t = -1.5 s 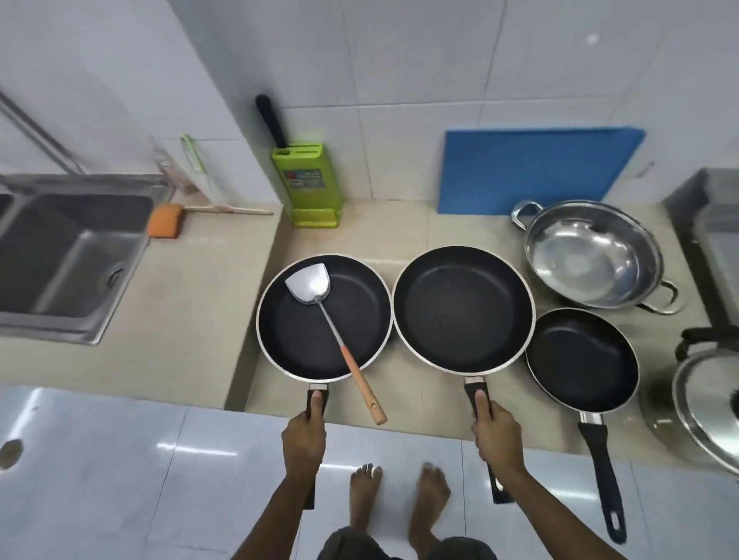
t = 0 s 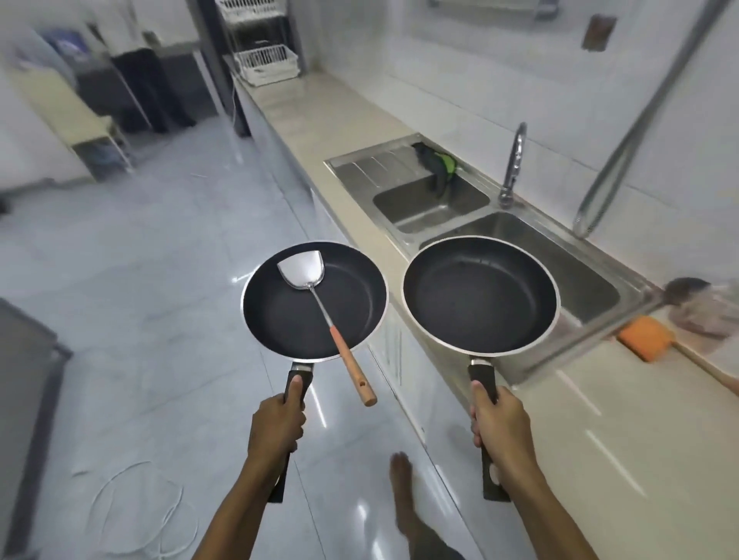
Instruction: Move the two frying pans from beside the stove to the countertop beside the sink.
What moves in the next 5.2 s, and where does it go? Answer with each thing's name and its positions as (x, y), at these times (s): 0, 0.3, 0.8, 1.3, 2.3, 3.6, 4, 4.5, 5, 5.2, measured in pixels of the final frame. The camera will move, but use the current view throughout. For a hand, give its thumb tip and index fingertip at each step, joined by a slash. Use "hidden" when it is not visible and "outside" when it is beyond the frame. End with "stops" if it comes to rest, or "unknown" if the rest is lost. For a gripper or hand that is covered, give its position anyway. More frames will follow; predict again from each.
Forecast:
large black frying pan with spatula: (314, 301) (278, 228) (257, 155) (260, 114) (313, 88) (329, 88) (329, 88) (323, 80) stops
large black frying pan: (480, 296) (405, 217) (356, 154) (329, 119) (341, 101) (349, 105) (352, 108) (349, 103) stops
left hand: (296, 378)/(305, 413) (267, 280)/(277, 307) (247, 189)/(254, 211) (247, 136)/(250, 152) (288, 92)/(283, 104) (304, 89)/(297, 98) (304, 89)/(296, 97) (291, 87)/(284, 97) (278, 97)/(274, 107) (272, 100)/(268, 110)
right hand: (476, 387)/(473, 405) (402, 274)/(400, 288) (352, 187)/(345, 197) (314, 139)/(308, 147) (310, 107)/(306, 110) (315, 107)/(312, 111) (318, 107)/(314, 111) (309, 103)/(306, 109) (294, 106)/(293, 113) (282, 111)/(285, 117)

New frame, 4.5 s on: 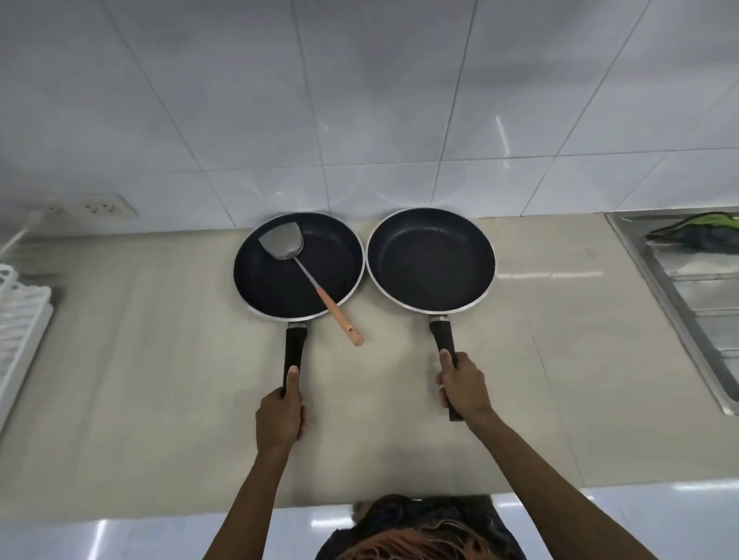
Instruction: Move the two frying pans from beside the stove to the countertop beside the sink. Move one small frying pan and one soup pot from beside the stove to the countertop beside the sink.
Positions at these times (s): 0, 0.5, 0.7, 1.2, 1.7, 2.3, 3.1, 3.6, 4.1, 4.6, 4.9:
left hand: (294, 366)/(303, 407) (340, 436)/(358, 466) (438, 474)/(433, 504) outside outside outside outside outside outside outside outside
right hand: (446, 350)/(442, 368) (457, 401)/(451, 414) (498, 454)/(489, 447) outside outside outside outside outside outside outside outside

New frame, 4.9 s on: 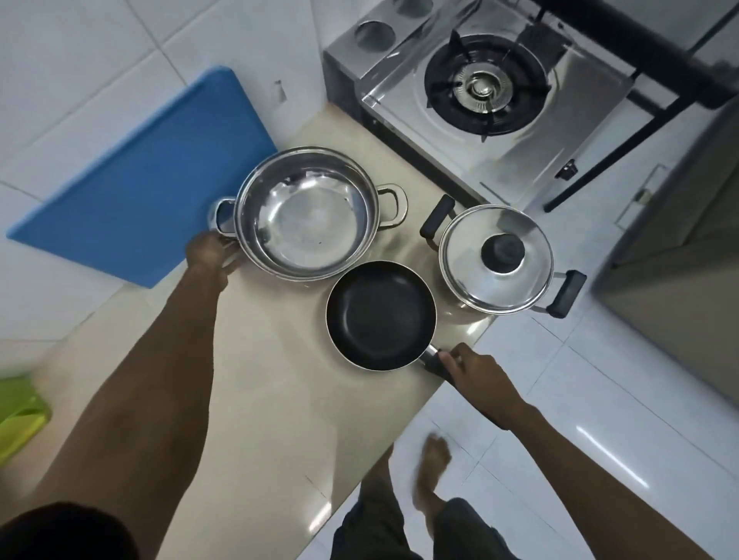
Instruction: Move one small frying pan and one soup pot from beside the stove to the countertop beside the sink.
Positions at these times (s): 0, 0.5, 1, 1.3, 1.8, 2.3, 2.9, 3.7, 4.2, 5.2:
small black frying pan: (381, 315) (398, 322) (406, 335) (412, 358) (195, 472) outside outside outside outside outside
open steel two-handled pot: (306, 215) (310, 232) (285, 293) (269, 386) outside hidden hidden hidden hidden outside
left hand: (225, 238)/(234, 233) (244, 284)/(249, 282) (294, 385)/(275, 377) (293, 482)/(274, 479) outside outside unknown
right hand: (445, 352)/(455, 365) (443, 376)/(442, 385) (453, 410)/(448, 399) (473, 434)/(465, 424) (323, 542)/(306, 527) outside outside outside outside outside

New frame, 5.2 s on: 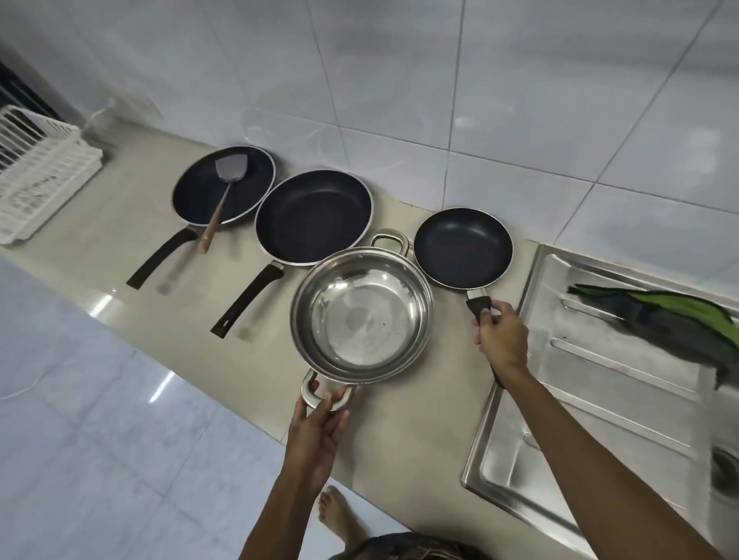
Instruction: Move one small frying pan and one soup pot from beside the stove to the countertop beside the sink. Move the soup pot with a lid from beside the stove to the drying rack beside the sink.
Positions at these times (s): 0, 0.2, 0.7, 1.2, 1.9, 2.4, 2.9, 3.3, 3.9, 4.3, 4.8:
left hand: (332, 400)/(325, 378) (332, 389)/(325, 372) (335, 381)/(335, 369) (344, 419)/(348, 412) outside unknown
right hand: (485, 312)/(484, 306) (484, 311)/(484, 305) (483, 310)/(484, 303) (504, 377)/(511, 361) outside unknown

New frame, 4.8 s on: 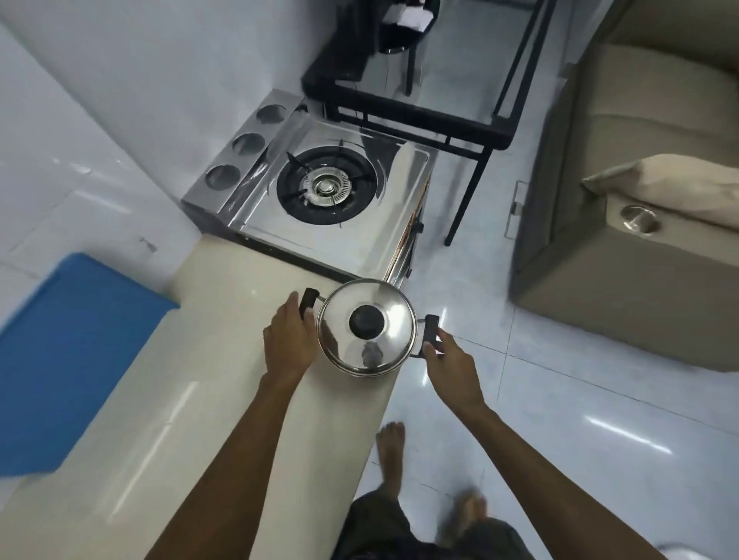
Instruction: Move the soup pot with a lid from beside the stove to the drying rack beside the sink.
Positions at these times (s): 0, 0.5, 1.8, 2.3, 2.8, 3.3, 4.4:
right hand: (428, 345)/(433, 332) (430, 327)/(430, 314) unknown

